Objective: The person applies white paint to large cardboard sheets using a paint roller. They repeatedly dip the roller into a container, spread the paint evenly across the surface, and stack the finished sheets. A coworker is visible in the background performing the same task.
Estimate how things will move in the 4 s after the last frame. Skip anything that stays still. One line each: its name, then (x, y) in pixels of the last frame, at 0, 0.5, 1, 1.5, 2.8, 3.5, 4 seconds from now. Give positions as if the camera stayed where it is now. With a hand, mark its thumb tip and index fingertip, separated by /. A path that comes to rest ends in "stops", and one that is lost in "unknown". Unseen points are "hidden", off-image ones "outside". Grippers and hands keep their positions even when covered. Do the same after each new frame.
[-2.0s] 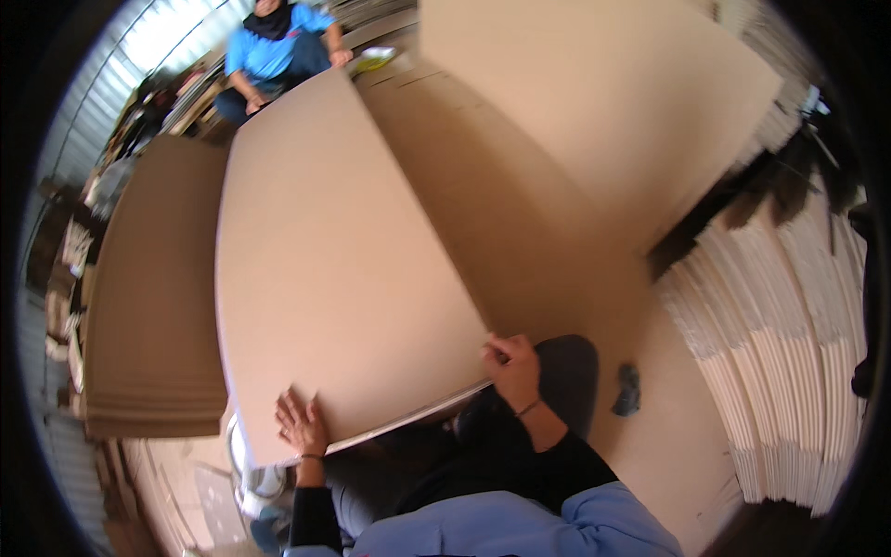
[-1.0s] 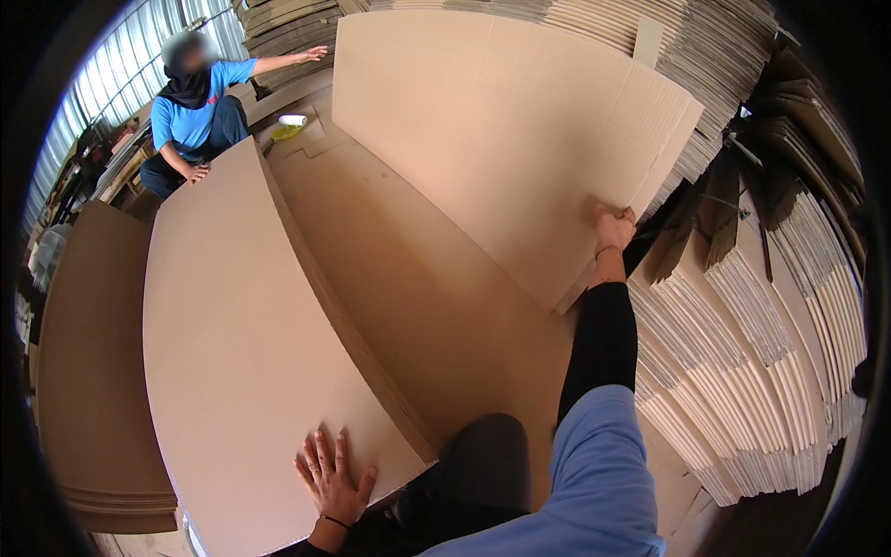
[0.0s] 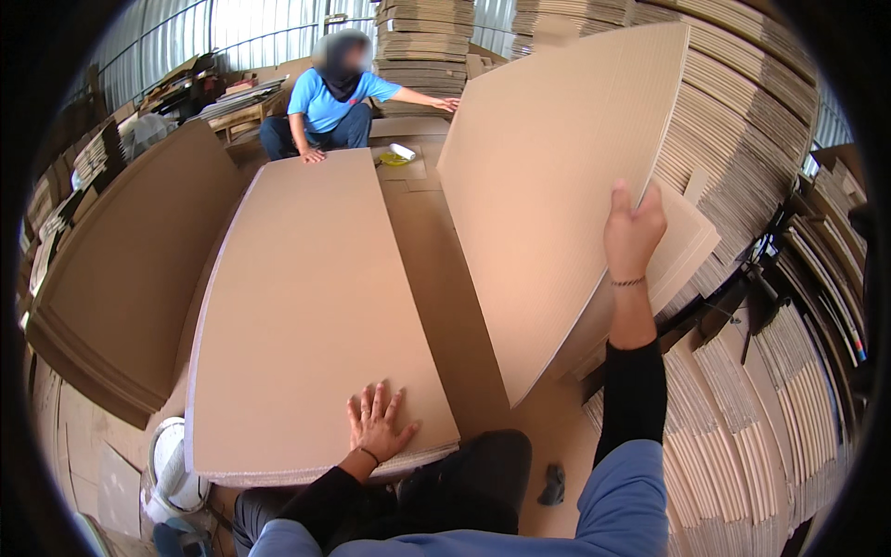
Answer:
large brown cardboard sheet: (543, 202) (510, 176) (441, 157) (298, 333) (300, 340) (286, 333) (286, 333)
blue plastic plate: (187, 540) (187, 540) (187, 540) (187, 540) (187, 540) (187, 540) (203, 548)
left hand: (417, 426)/(396, 391) (503, 355)/(525, 359) (396, 342)/(402, 329) (204, 405)/(187, 384) (206, 459)/(193, 444) (213, 544)/(212, 549) outside
right hand: (619, 184)/(627, 183) (565, 79)/(579, 69) (655, 102)/(660, 112) (407, 425)/(403, 419) (455, 393)/(483, 371) (514, 364)/(535, 348) (579, 349)/(592, 332)

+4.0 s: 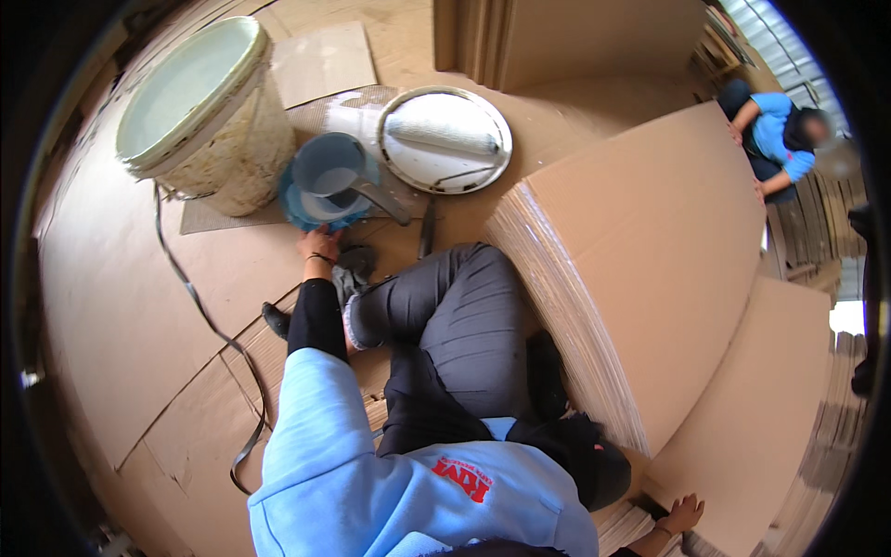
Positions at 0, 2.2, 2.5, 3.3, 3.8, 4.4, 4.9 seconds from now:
blue plastic plate: (327, 192) (78, 170) (85, 204) (95, 233) (83, 208) (113, 112) (212, 45)
gray plastic scoop with handle: (330, 170) (263, 63) (299, 82) (265, 92) (241, 101) (206, 18) (225, 6)
left hand: (323, 222)/(321, 218) (84, 199)/(81, 196) (99, 230)/(99, 227) (114, 258)/(117, 255) (100, 251)/(100, 252) (104, 141)/(102, 132) (168, 75)/(181, 63)
right hand: (697, 498)/(702, 500) (265, 48)/(275, 45) (295, 96)/(296, 94) (280, 124)/(288, 121) (208, 80)/(225, 81) outside unknown

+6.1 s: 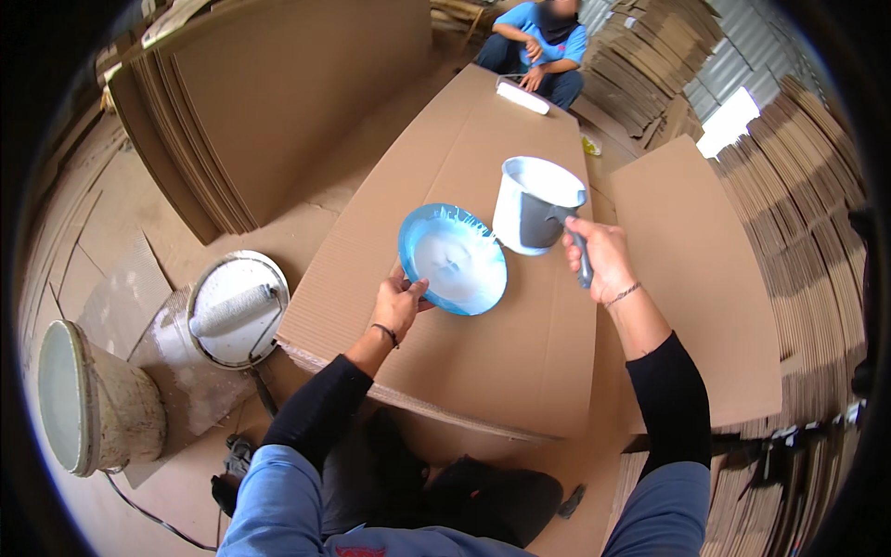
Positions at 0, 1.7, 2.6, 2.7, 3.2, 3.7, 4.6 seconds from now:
blue plastic plate: (452, 259) (420, 286) (283, 261) (227, 301) (194, 408) stops
gray plastic scoop with handle: (537, 205) (551, 247) (253, 250) (196, 289) (177, 408) (181, 397) (181, 397)
white paint roller with dark handle: (234, 309) (234, 309) (234, 309) (234, 309) (234, 309) (233, 302) (527, 301)
left hand: (427, 280)/(420, 264) (393, 315)/(380, 294) (274, 305)/(267, 287) (231, 341)/(223, 327) (209, 442)/(203, 434) (211, 454)/(206, 454) (356, 342)/(338, 310)
right hand: (571, 220)/(572, 232) (582, 260)/(580, 266) (339, 283)/(348, 290) (267, 337)/(282, 339) (216, 429)/(225, 431) (261, 386)/(272, 387) (530, 408)/(532, 409)

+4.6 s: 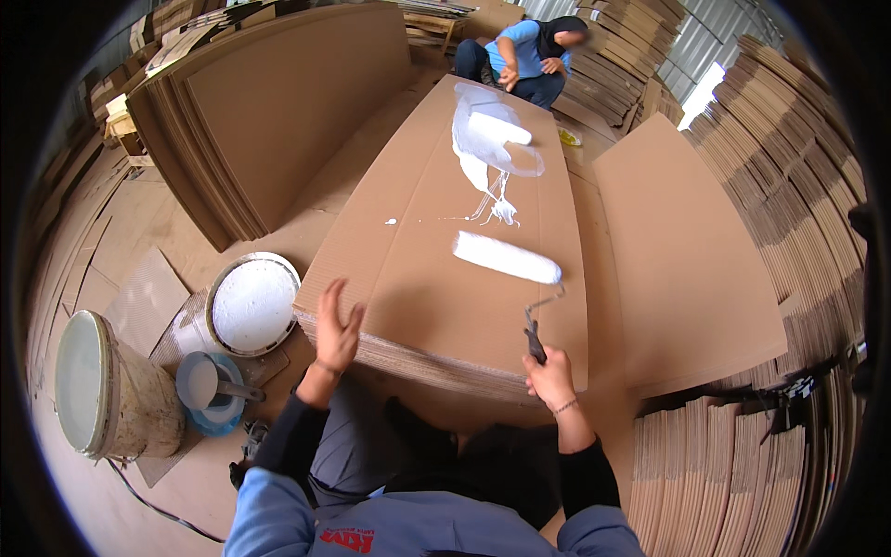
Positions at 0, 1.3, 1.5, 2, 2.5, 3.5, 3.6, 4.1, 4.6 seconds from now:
white paint roller with dark handle: (507, 258) (470, 174) (486, 229) (503, 282) (514, 180) (564, 258) (562, 245) (556, 171) (581, 270)
left hand: (360, 307)/(344, 279) (385, 301)/(369, 272) (384, 296)/(369, 268) (376, 274)/(363, 252) (373, 286)/(359, 260) (368, 274)/(355, 254) stops
right hand: (525, 359)/(527, 360) (498, 240)/(499, 226) (517, 326)/(520, 306) (528, 407)/(543, 376) (514, 225)/(520, 215) (564, 365)/(575, 350) (563, 341)/(572, 323) (566, 197)/(571, 188) (599, 400)/(609, 385)

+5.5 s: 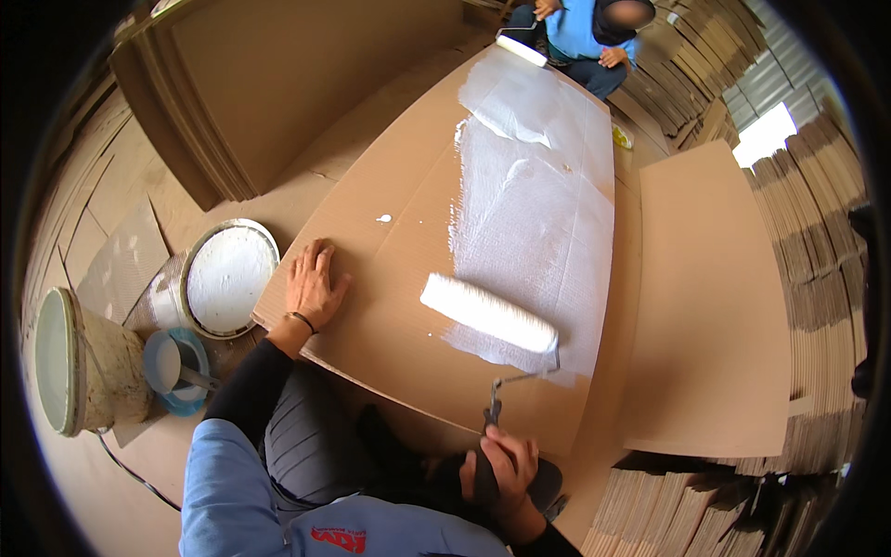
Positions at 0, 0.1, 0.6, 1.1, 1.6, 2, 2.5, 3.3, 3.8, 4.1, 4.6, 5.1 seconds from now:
white paint roller with dark handle: (490, 313) (485, 316) (501, 242) (517, 151) (418, 172) (400, 206) (445, 119) (451, 98) (333, 225) (384, 172) (319, 240) (269, 318)
left hand: (347, 275)/(330, 247) (335, 276)/(317, 244) (337, 280)/(317, 246) (336, 289)/(317, 251) (331, 275)/(311, 243) (310, 281)/(284, 256) (312, 285)/(286, 259) (282, 382)/(255, 368) (290, 377)/(264, 362) (291, 370)/(266, 356) unknown
right hand: (477, 451)/(485, 437) (476, 458)/(486, 444) (497, 360)/(505, 341) (509, 199)/(514, 182) (426, 266)/(428, 247) (413, 318)/(414, 298) (431, 159)/(435, 144) (433, 131)/(438, 116) (331, 329)/(344, 325) (363, 257)/(363, 232) (310, 338)/(312, 334) (295, 446)/(304, 440)

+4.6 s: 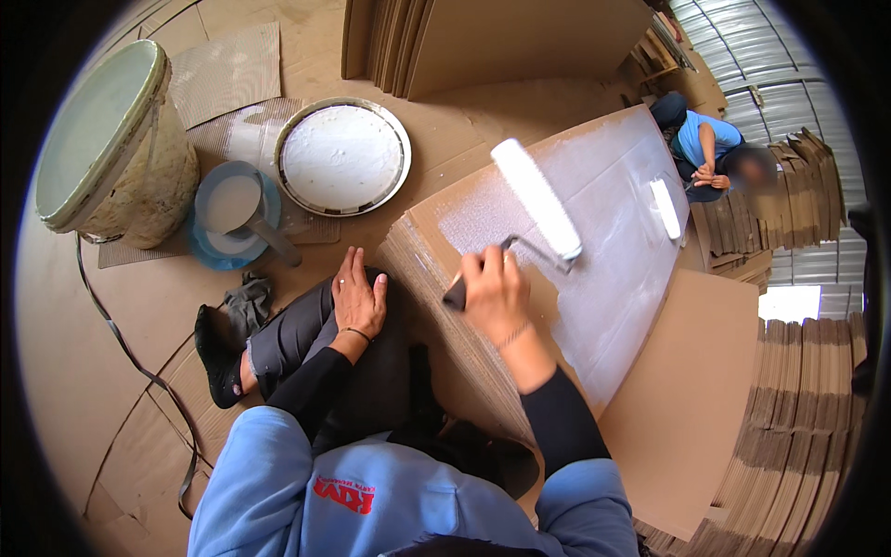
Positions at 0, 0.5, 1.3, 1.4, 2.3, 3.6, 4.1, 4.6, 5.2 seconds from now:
white paint roller with dark handle: (536, 199) (485, 237) (517, 288) (542, 334) (529, 332) (569, 326) (572, 400) (535, 328) (615, 443)
right hand: (465, 269)/(474, 267) (433, 368)/(451, 365) (638, 354)/(635, 349) (655, 390)/(652, 389) (656, 380)/(654, 376) (652, 364)/(655, 362) (664, 447)/(665, 446) (634, 381)/(635, 374) (685, 487)/(680, 493)

